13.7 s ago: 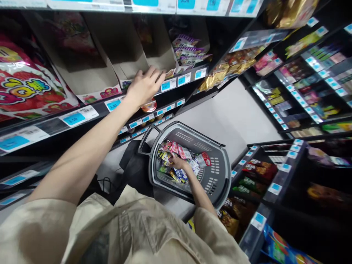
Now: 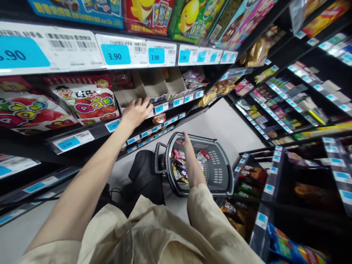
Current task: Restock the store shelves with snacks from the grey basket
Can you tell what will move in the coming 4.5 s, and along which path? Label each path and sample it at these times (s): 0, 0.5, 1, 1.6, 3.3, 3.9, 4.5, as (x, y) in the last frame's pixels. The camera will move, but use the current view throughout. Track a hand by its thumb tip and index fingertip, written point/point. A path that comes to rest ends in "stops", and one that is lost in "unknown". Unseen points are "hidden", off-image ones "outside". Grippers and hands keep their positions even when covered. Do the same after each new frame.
grey shopping basket: (199, 166) hidden hidden (189, 158) (189, 162) stops
pink gummy candy packet: hidden hidden hidden (171, 152) (171, 148) (161, 149) (167, 156)

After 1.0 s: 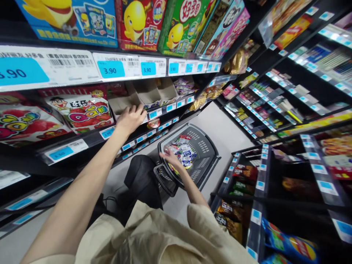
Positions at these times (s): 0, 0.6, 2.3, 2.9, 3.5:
pink gummy candy packet: hidden (167, 156) (167, 152) (156, 154) (163, 160)

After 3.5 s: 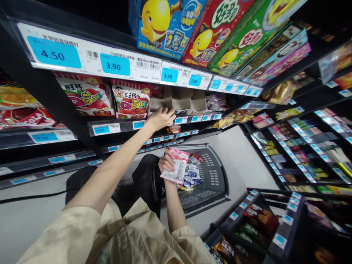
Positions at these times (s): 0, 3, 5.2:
pink gummy candy packet: (175, 166) (162, 93) hidden
right hand: (172, 153)/(171, 157) (165, 93)/(168, 94) unknown

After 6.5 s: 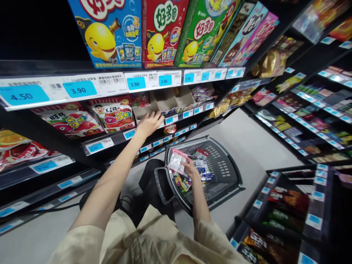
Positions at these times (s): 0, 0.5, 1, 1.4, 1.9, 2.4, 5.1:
pink gummy candy packet: (178, 161) (183, 154) (183, 154) (182, 154) (185, 154) (196, 163) (136, 108)
right hand: (181, 163)/(182, 156) (187, 155)/(185, 153) (182, 159)/(184, 155) (181, 155)/(184, 153) (181, 155)/(185, 151) (192, 158)/(186, 158) (146, 103)/(139, 89)

